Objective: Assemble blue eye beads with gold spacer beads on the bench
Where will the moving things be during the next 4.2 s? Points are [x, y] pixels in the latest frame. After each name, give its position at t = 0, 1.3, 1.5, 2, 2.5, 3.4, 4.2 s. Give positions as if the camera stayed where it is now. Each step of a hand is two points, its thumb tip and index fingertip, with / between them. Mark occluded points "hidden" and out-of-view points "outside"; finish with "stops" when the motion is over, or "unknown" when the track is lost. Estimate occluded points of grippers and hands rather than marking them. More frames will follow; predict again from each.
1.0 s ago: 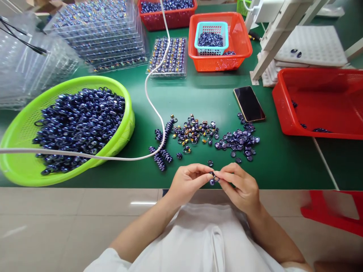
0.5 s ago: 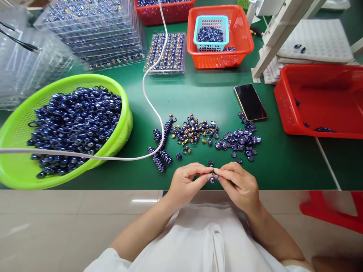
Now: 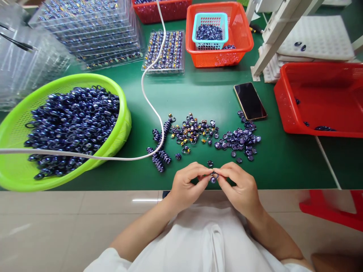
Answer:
blue eye bead assembly: [213, 178] [212, 170] [210, 168] [219, 177] [214, 173] [212, 174] [215, 175]
blue oval bead cap: [234, 154] hidden hidden hidden [220, 169] [214, 171] [215, 172]
left hand: [210, 176]/[216, 174] [213, 171]/[211, 167] [213, 168]/[211, 164] [220, 175]/[222, 173] [214, 170]/[216, 167] [214, 173]/[212, 166] [211, 175]/[218, 169]
right hand: [220, 175]/[213, 173] [235, 159]/[230, 154] [235, 155]/[230, 152] [219, 171]/[219, 165] [221, 170]/[222, 171] [218, 175]/[216, 171] [217, 174]/[216, 169]

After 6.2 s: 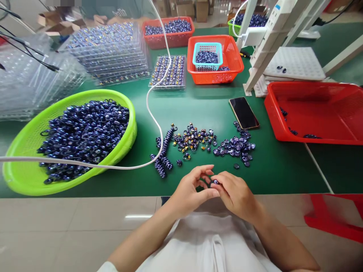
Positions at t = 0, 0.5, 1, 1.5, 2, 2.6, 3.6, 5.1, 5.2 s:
blue eye bead assembly: [216, 182] [212, 187] [208, 184] [131, 157] hidden hidden hidden hidden hidden
left hand: [219, 192]/[216, 170] [218, 195]/[221, 183] [215, 196]/[212, 175] [135, 160]/[128, 149] [181, 165]/[186, 157] [190, 167]/[196, 164] [171, 167]/[160, 151] [178, 172]/[163, 151] unknown
right hand: [217, 185]/[213, 182] [214, 191]/[209, 188] [210, 187]/[203, 181] [207, 180]/[202, 161] [219, 165]/[214, 158] [183, 140]/[181, 128] [179, 132]/[172, 123] [216, 137]/[206, 133] [212, 141]/[202, 138]

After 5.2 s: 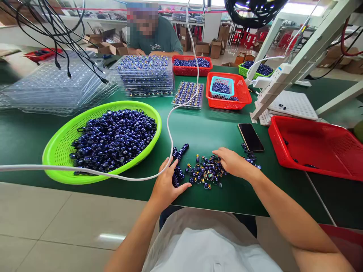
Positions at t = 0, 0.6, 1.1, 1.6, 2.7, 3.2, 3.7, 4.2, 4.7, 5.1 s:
gold and blue bead piece: hidden hidden hidden hidden [227, 193] [227, 196] [227, 198] [227, 201] [223, 208] [211, 208]
right hand: [223, 158]/[213, 154] [214, 155]/[212, 155] [235, 173]/[228, 174] [216, 184]/[213, 184] [231, 195]/[232, 199] [231, 204]/[230, 193] [230, 202]/[229, 196] [231, 200]/[228, 199] [228, 209]/[223, 206] [216, 208]/[215, 213]

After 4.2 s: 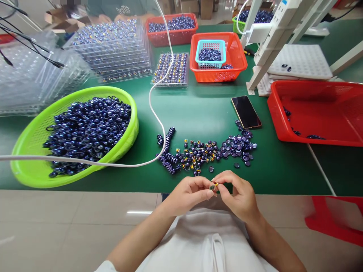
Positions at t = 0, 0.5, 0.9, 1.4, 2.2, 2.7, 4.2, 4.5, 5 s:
gold and blue bead piece: [215, 187] [210, 194] [199, 195] [198, 185] [211, 187] [220, 179] [213, 181] [210, 179] [206, 179]
blue ring-shaped bead shell: hidden hidden hidden [176, 167] [207, 173] [211, 176] [211, 178] [210, 176] [205, 173]
left hand: [215, 194]/[215, 192] [214, 199]/[215, 199] [178, 171]/[181, 167] [175, 167]/[179, 165] [205, 176]/[210, 172] [210, 180]/[214, 174] [210, 182]/[214, 177] [209, 183]/[215, 176] [205, 175]/[206, 172]
right hand: [220, 185]/[216, 184] [217, 194]/[210, 192] [205, 194]/[203, 199] [203, 184]/[200, 186] [215, 189]/[209, 188] [222, 180]/[219, 179] [215, 179]/[218, 185] [212, 177]/[217, 180] [216, 176]/[214, 175]

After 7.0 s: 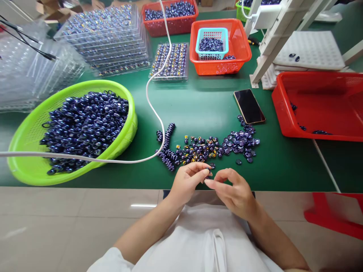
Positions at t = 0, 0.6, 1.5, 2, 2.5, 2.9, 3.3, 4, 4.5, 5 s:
left hand: [209, 170]/[210, 169] [211, 174]/[211, 172] [212, 173]/[212, 170] [213, 176]/[212, 173] [213, 177]/[215, 173] [212, 176]/[215, 172] [211, 177]/[214, 173] [211, 177]/[212, 172] [211, 177]/[214, 176] [213, 171]/[212, 169]
right hand: [217, 184]/[207, 182] [214, 188]/[204, 185] [216, 187]/[204, 185] [217, 185]/[212, 184] [220, 181]/[214, 180] [219, 179]/[214, 178] [218, 179]/[214, 179] [217, 176]/[214, 177] [216, 175]/[214, 176] [241, 163]/[236, 161]

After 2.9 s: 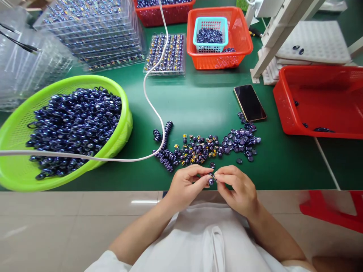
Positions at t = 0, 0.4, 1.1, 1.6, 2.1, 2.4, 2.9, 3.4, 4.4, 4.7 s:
gold and blue bead piece: [211, 181] [211, 181] [210, 180] [213, 180] [211, 175] [209, 173] [208, 171] [207, 175] [211, 180] [216, 180]
blue ring-shaped bead shell: [213, 175] [212, 175] [212, 175] [214, 175] [213, 170] [213, 168] [209, 166] [208, 170] [211, 173] [213, 173]
blue oval bead cap: [239, 161] [239, 161] [239, 161] [239, 161] [239, 160] [223, 173] [214, 173] stops
left hand: [212, 177]/[215, 172] [211, 178]/[215, 173] [211, 178]/[212, 172] [211, 178]/[214, 176] [214, 173]/[212, 170] [212, 171]/[210, 167] [209, 169]/[206, 165] [209, 173]/[207, 169] [207, 176]/[212, 172] [210, 180]/[215, 173]
right hand: [220, 180]/[215, 180] [218, 180]/[215, 180] [218, 177]/[214, 178] [217, 176]/[214, 177] [242, 163]/[237, 160] [228, 176]/[223, 170] [217, 179]/[213, 168] [217, 179]/[214, 174] [215, 175]/[215, 172] [216, 176]/[213, 169]

